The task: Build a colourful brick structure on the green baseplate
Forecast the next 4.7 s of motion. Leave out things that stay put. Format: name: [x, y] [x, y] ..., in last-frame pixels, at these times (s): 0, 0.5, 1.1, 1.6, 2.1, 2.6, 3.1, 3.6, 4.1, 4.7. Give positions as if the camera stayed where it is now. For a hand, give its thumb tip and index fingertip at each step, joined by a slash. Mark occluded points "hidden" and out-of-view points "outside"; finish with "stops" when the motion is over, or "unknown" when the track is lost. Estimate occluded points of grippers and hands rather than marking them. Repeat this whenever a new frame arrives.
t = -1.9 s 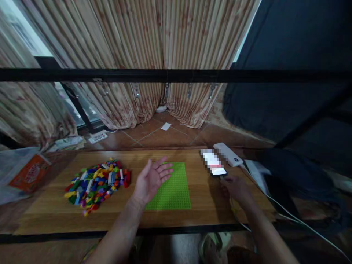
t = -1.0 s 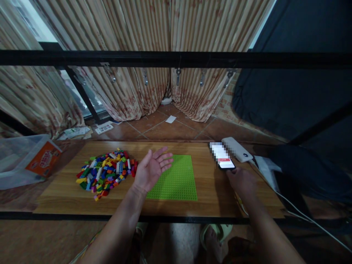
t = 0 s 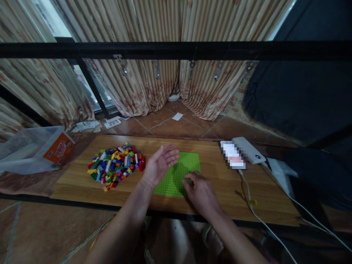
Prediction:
dark green brick: hidden hidden hidden hidden hidden hidden [141, 158] [148, 158] [133, 156] [137, 160]
left hand: [163, 146]/[174, 146] [167, 151]/[168, 150] [110, 142]/[111, 141] [55, 154]/[57, 152] [41, 160]/[43, 159] [62, 151]/[70, 148] [145, 166]/[146, 154] [150, 165]/[152, 155] [136, 159]/[136, 151] [138, 168]/[140, 157]
right hand: [185, 180]/[184, 181] [176, 183]/[176, 174] [171, 188]/[170, 176] [166, 189]/[166, 177] [130, 177]/[132, 170] [114, 172]/[117, 168] [142, 157]/[140, 162] [149, 154]/[151, 165] [137, 175]/[134, 171] [141, 160]/[140, 164]

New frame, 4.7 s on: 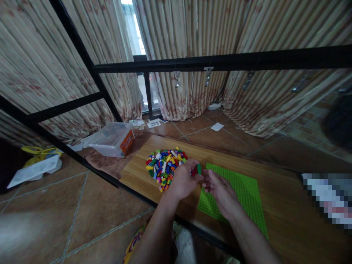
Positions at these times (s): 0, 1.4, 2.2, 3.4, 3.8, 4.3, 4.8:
dark green brick: [199, 169] [226, 186] [228, 186] [230, 182] [226, 183] [227, 183] [222, 183]
left hand: [199, 177]/[201, 166] [236, 216]/[238, 208] [163, 163]/[163, 160] [196, 174]/[196, 171] [213, 179]/[217, 180] [213, 179]/[216, 180] [214, 180]/[219, 180]
right hand: [207, 171]/[201, 173] [230, 186]/[225, 186] [228, 188]/[226, 185] [232, 185]/[228, 181] [227, 187]/[223, 182] [230, 187]/[225, 182] [226, 186]/[221, 182]

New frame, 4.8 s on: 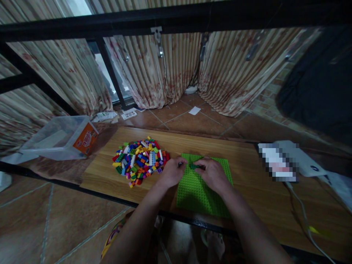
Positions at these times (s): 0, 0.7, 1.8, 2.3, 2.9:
left hand: [185, 165]/[190, 165] [190, 165]/[192, 165] [190, 167]/[192, 166] [189, 166]/[188, 165] [191, 153]/[191, 154]

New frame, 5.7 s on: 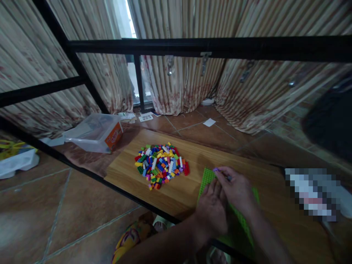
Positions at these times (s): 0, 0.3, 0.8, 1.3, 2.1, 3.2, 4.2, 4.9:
small purple brick: [216, 170] [229, 185] [226, 188] [224, 187] hidden hidden hidden [224, 186]
grey-blue brick: hidden hidden hidden hidden hidden hidden [238, 188] [236, 196]
left hand: [236, 218]/[230, 184] [220, 199]/[220, 173] [217, 189]/[220, 171] [216, 190]/[221, 173] [218, 196]/[224, 189] [234, 208]/[228, 189] [231, 206]/[228, 191] [224, 188]/[227, 185]
right hand: [216, 172]/[214, 174] [232, 187]/[229, 188] [229, 189]/[227, 188] [226, 191]/[223, 190] [227, 190]/[221, 188] [238, 188]/[236, 186] [241, 195]/[234, 188] [242, 198]/[234, 193]

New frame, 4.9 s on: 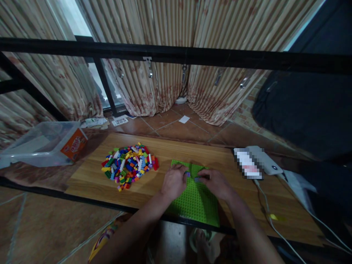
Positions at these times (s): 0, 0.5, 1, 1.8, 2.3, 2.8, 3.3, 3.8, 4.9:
grey-blue brick: [197, 179] [194, 176] stops
left hand: [186, 175]/[189, 171] [188, 175]/[188, 176] [186, 174]/[188, 173] [195, 185]/[191, 173] [193, 183]/[191, 173] [192, 182]/[192, 173] [185, 180]/[187, 166] [174, 169]/[177, 160] [174, 172]/[176, 163]
right hand: [201, 180]/[196, 177] [197, 179]/[194, 177] [195, 176]/[191, 174] [194, 176]/[189, 174] [195, 176]/[192, 176] [194, 174]/[193, 175] [195, 175]/[194, 173] [202, 169]/[198, 169] [192, 174]/[193, 173]

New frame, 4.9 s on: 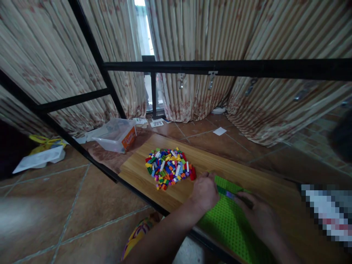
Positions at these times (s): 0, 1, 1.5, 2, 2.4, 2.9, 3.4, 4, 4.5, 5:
dark green brick: hidden hidden hidden [154, 157] [168, 152] [236, 203] [238, 202] stops
left hand: [214, 187]/[217, 177] [194, 180]/[196, 178] [161, 158]/[162, 150] [153, 162]/[155, 156] [171, 157]/[170, 150] [239, 207]/[240, 203] [242, 209]/[238, 199] [235, 210]/[240, 200] [237, 210]/[242, 210] [237, 209]/[238, 212]
right hand: [236, 197]/[236, 196] [232, 196]/[232, 194] [232, 196]/[232, 194] [231, 195]/[231, 194] [241, 192]/[239, 191] [259, 192]/[253, 191] [256, 198]/[250, 197] [246, 203]/[242, 207] [245, 202]/[241, 205] [244, 202]/[240, 205]

